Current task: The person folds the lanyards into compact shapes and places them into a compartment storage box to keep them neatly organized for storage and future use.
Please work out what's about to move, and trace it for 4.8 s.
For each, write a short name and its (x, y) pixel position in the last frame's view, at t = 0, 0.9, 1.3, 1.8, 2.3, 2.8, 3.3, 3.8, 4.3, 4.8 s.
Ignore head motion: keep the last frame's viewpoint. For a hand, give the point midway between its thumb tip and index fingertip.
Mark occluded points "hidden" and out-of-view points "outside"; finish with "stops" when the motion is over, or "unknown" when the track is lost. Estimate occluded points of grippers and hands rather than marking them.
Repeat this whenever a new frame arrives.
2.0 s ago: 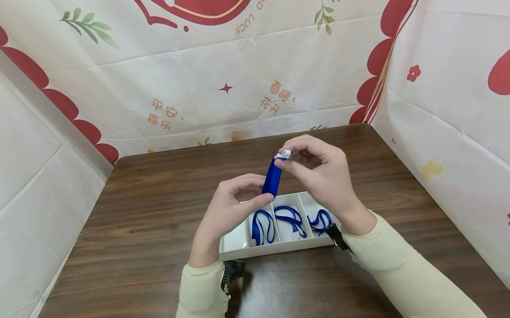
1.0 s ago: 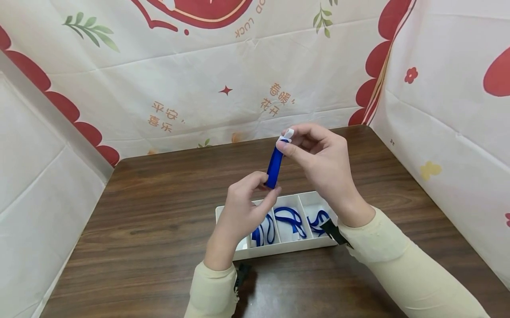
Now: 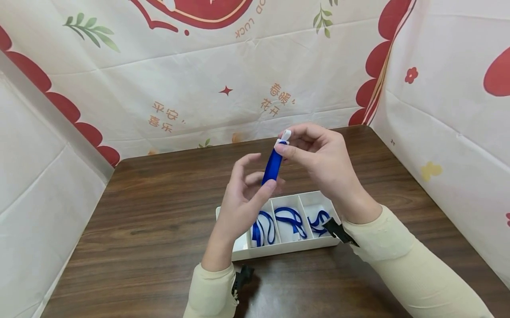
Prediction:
blue lanyard with white clip: (274, 163) (271, 171) (272, 174) (274, 178) (271, 174) (269, 170) (261, 166) (255, 176) (252, 181) (252, 186)
left hand: (279, 171) (281, 181) (276, 180) (284, 186) (283, 188) (273, 179) (269, 163) (258, 158) (250, 164) (249, 166)
right hand: (287, 142) (279, 153) (281, 149) (284, 153) (281, 161) (282, 162) (274, 183) (274, 194) (272, 205) (270, 212)

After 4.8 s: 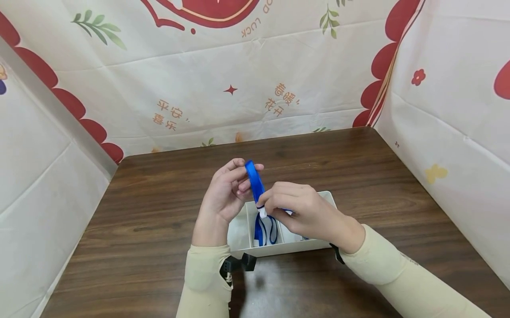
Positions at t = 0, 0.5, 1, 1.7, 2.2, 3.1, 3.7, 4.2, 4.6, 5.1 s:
left hand: (254, 166) (261, 164) (252, 167) (263, 160) (265, 162) (268, 163) (264, 160) (267, 165) stops

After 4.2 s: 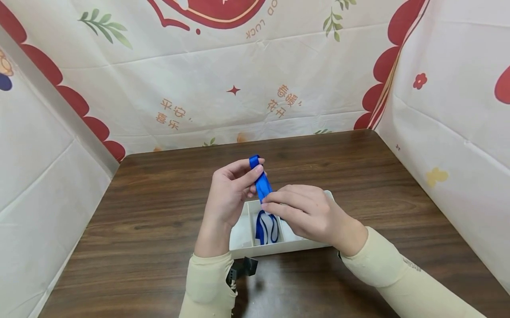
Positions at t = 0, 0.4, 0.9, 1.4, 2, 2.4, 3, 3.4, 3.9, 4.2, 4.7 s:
blue lanyard with white clip: (262, 182) (264, 181) (264, 181) (257, 179) (251, 179) (256, 178) (258, 177) (260, 179) (258, 179) (255, 176) (257, 175)
left hand: (270, 164) (273, 165) (271, 163) (258, 159) (250, 164) (256, 160) (257, 153) (264, 153) (262, 155) (256, 151) (261, 146)
right hand: (275, 208) (274, 209) (279, 209) (284, 188) (283, 189) (280, 193) (277, 195) (277, 193) (276, 187) (274, 191) (271, 196)

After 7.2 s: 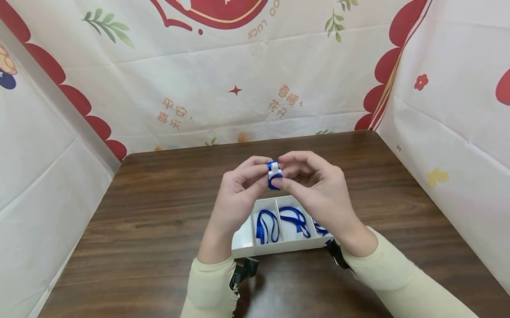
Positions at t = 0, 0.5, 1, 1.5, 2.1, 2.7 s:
blue lanyard with white clip: (274, 176) (274, 177) (276, 188) (280, 176) (277, 175) (229, 211)
left hand: (283, 173) (280, 177) (282, 187) (284, 166) (278, 166) (240, 226)
right hand: (286, 174) (283, 179) (284, 188) (290, 176) (285, 173) (243, 212)

